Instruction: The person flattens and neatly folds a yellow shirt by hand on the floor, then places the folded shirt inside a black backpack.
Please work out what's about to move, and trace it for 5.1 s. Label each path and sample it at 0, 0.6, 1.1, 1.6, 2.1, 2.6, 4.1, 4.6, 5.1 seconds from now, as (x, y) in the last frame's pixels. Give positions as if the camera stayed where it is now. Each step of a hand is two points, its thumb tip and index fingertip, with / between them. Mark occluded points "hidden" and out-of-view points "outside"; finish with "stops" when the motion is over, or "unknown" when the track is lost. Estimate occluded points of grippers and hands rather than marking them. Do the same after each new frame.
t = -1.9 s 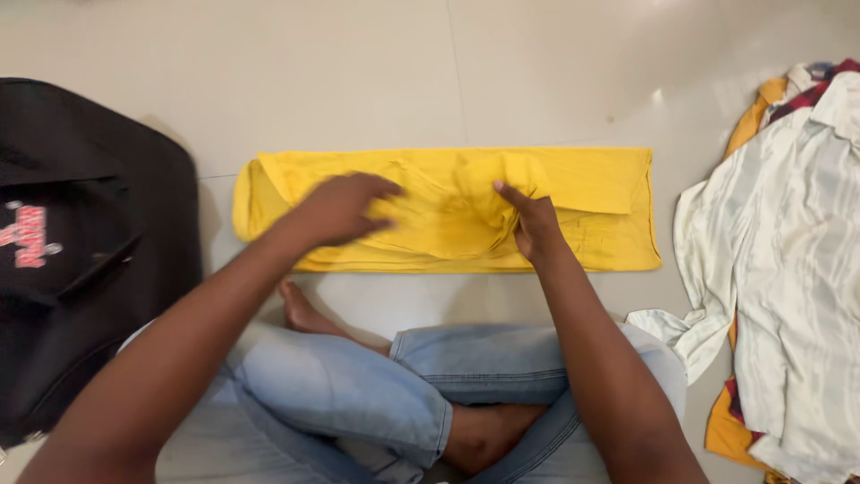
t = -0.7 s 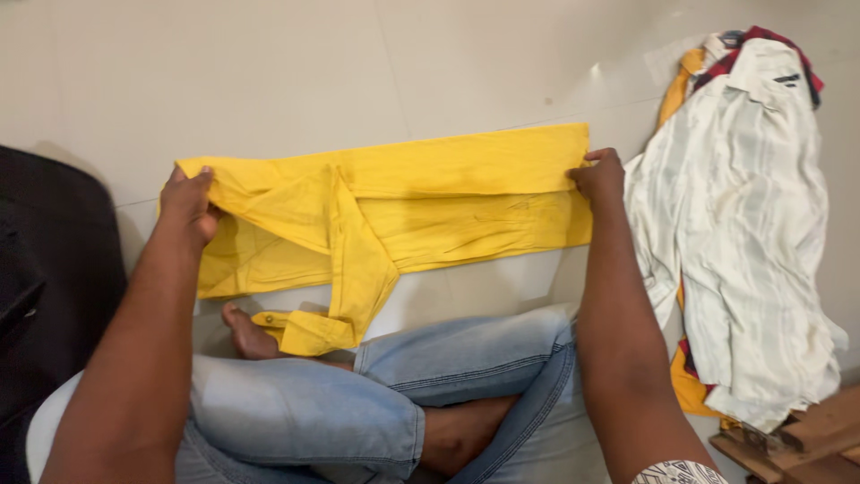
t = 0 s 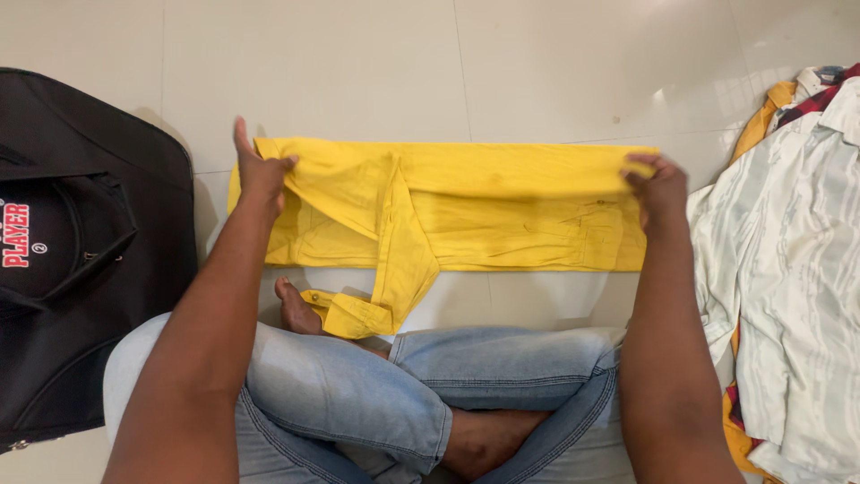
yellow shirt: (443, 206) (444, 199) (441, 202) (435, 197) (448, 196) (443, 194) (437, 191) stops
left hand: (295, 163)/(245, 121) (281, 166)/(247, 120) (293, 150)/(275, 125) (371, 188)/(361, 146) (328, 160)/(294, 128) (329, 160)/(295, 127) (348, 184)/(338, 159) (440, 236)/(434, 178) (445, 222)/(441, 214)
right hand: (622, 175)/(629, 159) (630, 181)/(636, 150) (608, 170)/(626, 149) (524, 166)/(546, 131) (589, 154)/(624, 129) (538, 185)/(560, 150) (537, 169)/(554, 137) (488, 195)/(502, 137) (460, 213)/(470, 180)

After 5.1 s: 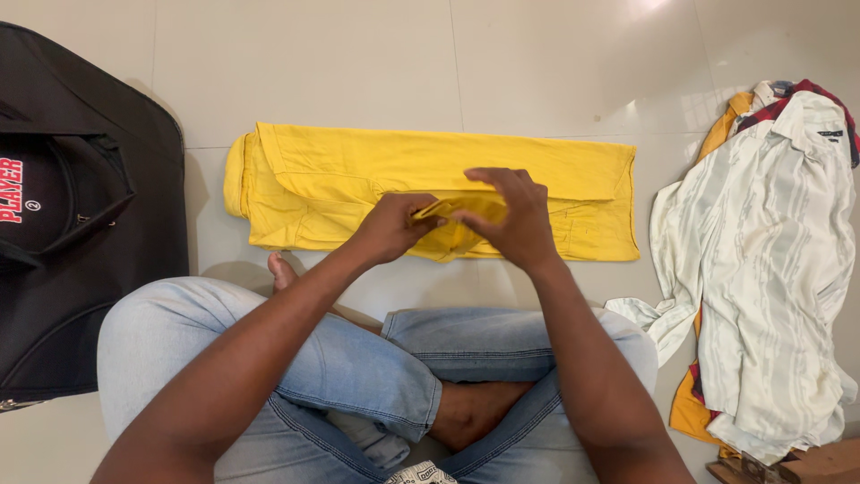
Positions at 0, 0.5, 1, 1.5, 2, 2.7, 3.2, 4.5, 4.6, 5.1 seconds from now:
left hand: (444, 223)/(440, 216) (351, 226)/(352, 178) (331, 185)/(326, 174) (324, 153)/(320, 152) (311, 153)/(307, 153) (449, 205)/(435, 167) (332, 171)/(310, 141) (378, 163)/(351, 134) (423, 183)/(408, 150) (432, 190)/(418, 155)
right hand: (461, 214)/(470, 184) (580, 156)/(582, 152) (598, 169)/(600, 172) (591, 186)/(595, 166) (592, 190)/(592, 173) (491, 197)/(505, 163) (487, 188)/(503, 155) (497, 185)/(510, 152) (501, 182)/(513, 150) (588, 169)/(616, 154)

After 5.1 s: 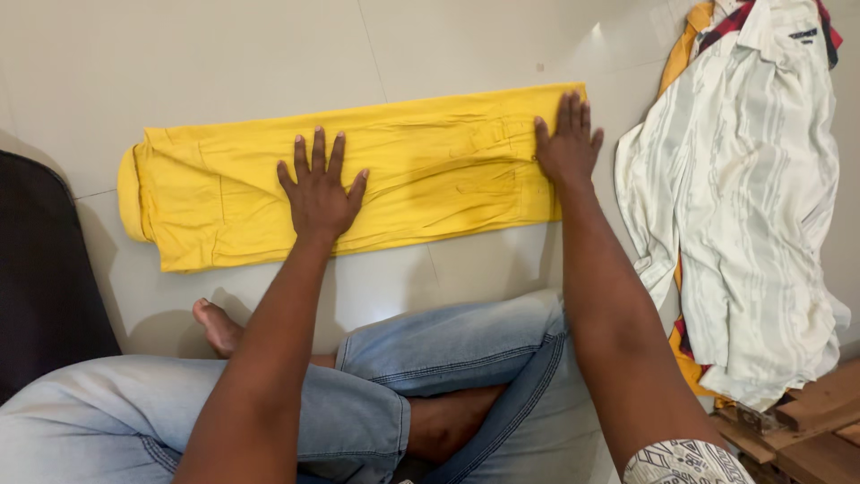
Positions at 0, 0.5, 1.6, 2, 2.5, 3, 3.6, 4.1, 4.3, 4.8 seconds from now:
left hand: (363, 173)/(339, 135) (361, 174)/(336, 135) (353, 192)/(329, 148) (316, 179)/(284, 140) (279, 170)/(249, 133) (287, 153)/(247, 123) (493, 206)/(494, 183) (531, 174)/(524, 169) (526, 182)/(527, 171) (531, 205)/(527, 162)
right hand: (538, 119)/(567, 95) (446, 160)/(459, 120) (456, 164)/(471, 126) (464, 153)/(479, 114) (429, 164)/(446, 122) (611, 134)/(600, 131) (555, 187)/(553, 179) (547, 177)/(556, 180) (543, 184)/(561, 179) (586, 158)/(593, 167)

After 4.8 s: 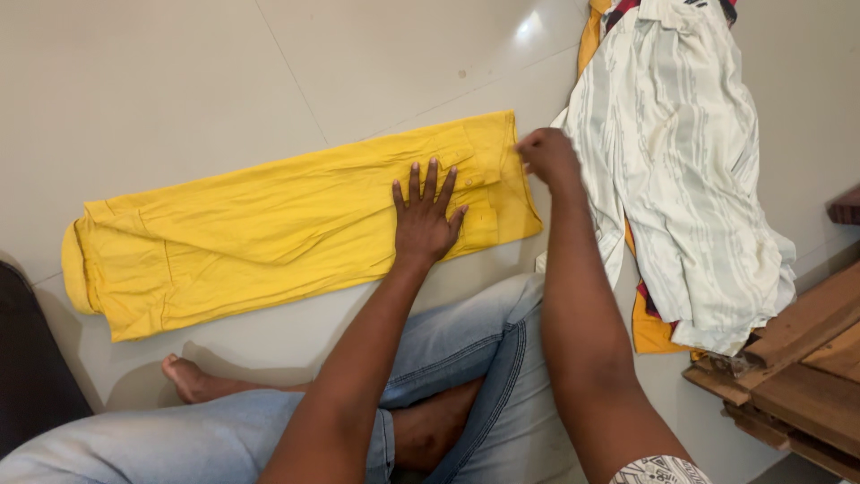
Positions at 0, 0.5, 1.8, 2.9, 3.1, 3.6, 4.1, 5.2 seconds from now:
left hand: (465, 209)/(452, 170) (462, 209)/(450, 169) (461, 207)/(447, 169) (470, 156)/(443, 117) (421, 161)/(391, 126) (198, 193)/(137, 174) (401, 165)/(374, 129) (283, 202)/(243, 169)
right hand: (511, 155)/(520, 162) (478, 159)/(493, 163) (461, 142)/(486, 105) (431, 165)/(433, 121) (424, 163)/(428, 124) (420, 163)/(426, 124) (415, 162)/(421, 125) (300, 192)/(299, 157)

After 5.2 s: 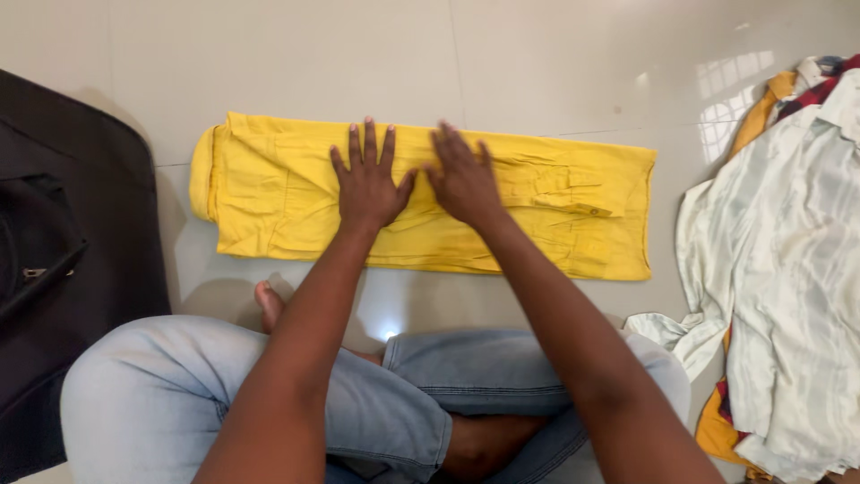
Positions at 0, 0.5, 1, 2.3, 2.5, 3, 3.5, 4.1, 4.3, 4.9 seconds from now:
left hand: (413, 171)/(389, 128) (410, 170)/(386, 126) (405, 171)/(383, 128) (410, 193)/(392, 154) (401, 192)/(389, 156) (401, 193)/(389, 155) (401, 195)/(390, 157) (398, 196)/(386, 158) (399, 193)/(387, 156) (526, 199)/(512, 159)
right hand: (432, 167)/(442, 133) (587, 157)/(600, 127) (473, 173)/(487, 134) (470, 186)/(496, 144) (415, 212)/(421, 169) (572, 213)/(577, 172) (626, 180)/(651, 146) (532, 184)/(540, 146) (534, 184)/(544, 145) (518, 199)/(535, 150)

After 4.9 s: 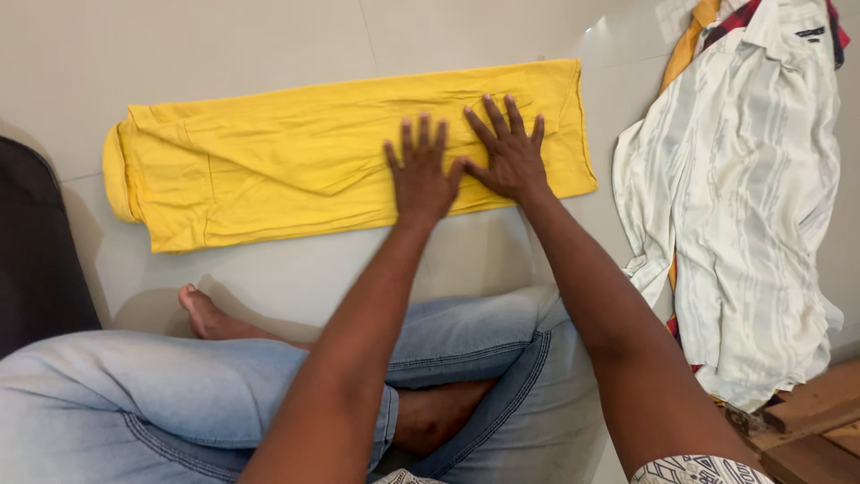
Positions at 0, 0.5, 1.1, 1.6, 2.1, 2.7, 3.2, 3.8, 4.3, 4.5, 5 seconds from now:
left hand: (465, 162)/(445, 122) (273, 169)/(239, 136) (315, 131)/(288, 92) (216, 110)/(170, 79) (238, 153)/(188, 118) (275, 127)/(220, 94) (373, 161)/(352, 117) stops
right hand: (456, 163)/(468, 110) (455, 165)/(469, 110) (458, 164)/(472, 111) (460, 164)/(472, 111) (463, 164)/(476, 111) (465, 159)/(482, 107) (455, 137)/(462, 92) (471, 117)/(485, 80) (538, 102)/(562, 73) (551, 98)/(572, 70) (563, 115)/(577, 87)

